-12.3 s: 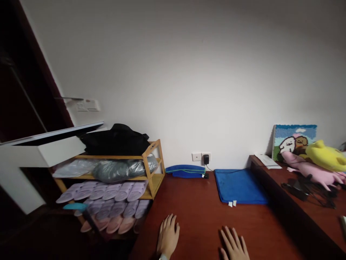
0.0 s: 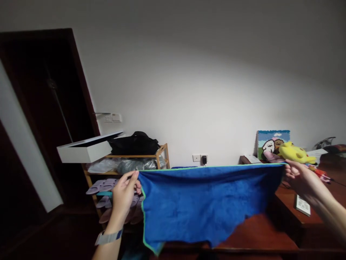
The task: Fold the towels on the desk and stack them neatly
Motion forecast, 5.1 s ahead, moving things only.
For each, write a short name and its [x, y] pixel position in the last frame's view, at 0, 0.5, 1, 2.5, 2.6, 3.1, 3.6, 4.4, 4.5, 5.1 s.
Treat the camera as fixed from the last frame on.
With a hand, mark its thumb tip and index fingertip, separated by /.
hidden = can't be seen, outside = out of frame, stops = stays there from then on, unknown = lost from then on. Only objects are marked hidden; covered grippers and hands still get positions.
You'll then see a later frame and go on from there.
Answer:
blue towel with green trim: [208, 202] [222, 213] [211, 174] [208, 214] [208, 213] [208, 207] stops
left hand: [141, 172]/[139, 173] [156, 176]/[154, 177] [161, 161]/[160, 162] [160, 234]/[163, 235] [165, 221]/[168, 223] [177, 215]/[179, 205] [186, 194]/[185, 188] [180, 193]/[179, 188] stops

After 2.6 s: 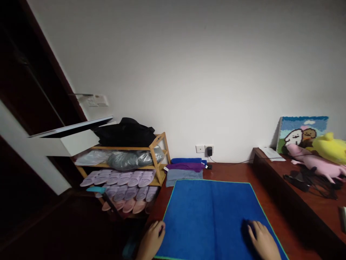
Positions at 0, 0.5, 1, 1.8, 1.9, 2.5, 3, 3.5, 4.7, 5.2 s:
blue towel with green trim: [214, 218] [213, 208] [214, 204] [213, 204] [213, 204] [213, 204] [214, 205] [214, 206] [214, 212] [215, 218]
left hand: [162, 227]/[166, 228] [176, 217]/[179, 205] [187, 190]/[186, 183] [181, 189]/[180, 182] [181, 189]/[180, 182] [181, 189]/[180, 182] [181, 189]/[180, 182] [181, 189]/[180, 182] [188, 205]/[187, 196] [190, 211]/[190, 201]
right hand: [248, 226]/[248, 223] [235, 216]/[237, 204] [212, 189]/[214, 182] [207, 187]/[210, 181] [210, 188]/[213, 181] [234, 184]/[237, 178] [222, 191]/[224, 183] [223, 193]/[225, 184] [221, 210]/[223, 199] [248, 222]/[252, 210]

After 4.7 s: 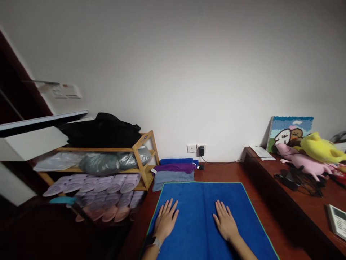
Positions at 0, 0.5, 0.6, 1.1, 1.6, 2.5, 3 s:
blue towel with green trim: [205, 218] [207, 225] [207, 225] [207, 225] [207, 225] [206, 225] [206, 223]
left hand: [178, 212]/[177, 201] [179, 219]/[180, 208] [190, 226]/[191, 213] [161, 242]/[159, 224] [161, 242]/[161, 225] [163, 232]/[163, 218] [182, 210]/[180, 199]
right hand: [213, 215]/[215, 203] [241, 227]/[244, 213] [226, 231]/[227, 215] [259, 243]/[262, 227] [229, 233]/[230, 216] [259, 233]/[261, 219] [259, 236]/[260, 220]

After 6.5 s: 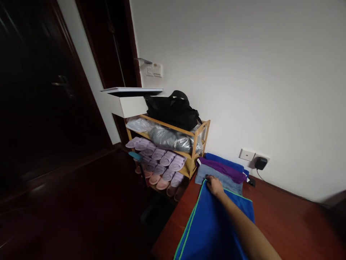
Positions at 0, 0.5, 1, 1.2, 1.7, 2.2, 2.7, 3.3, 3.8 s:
blue towel with green trim: [216, 225] [222, 234] outside outside hidden hidden hidden hidden hidden
right hand: [209, 183]/[207, 179] [222, 186]/[218, 187] [323, 224]/[305, 214] outside unknown

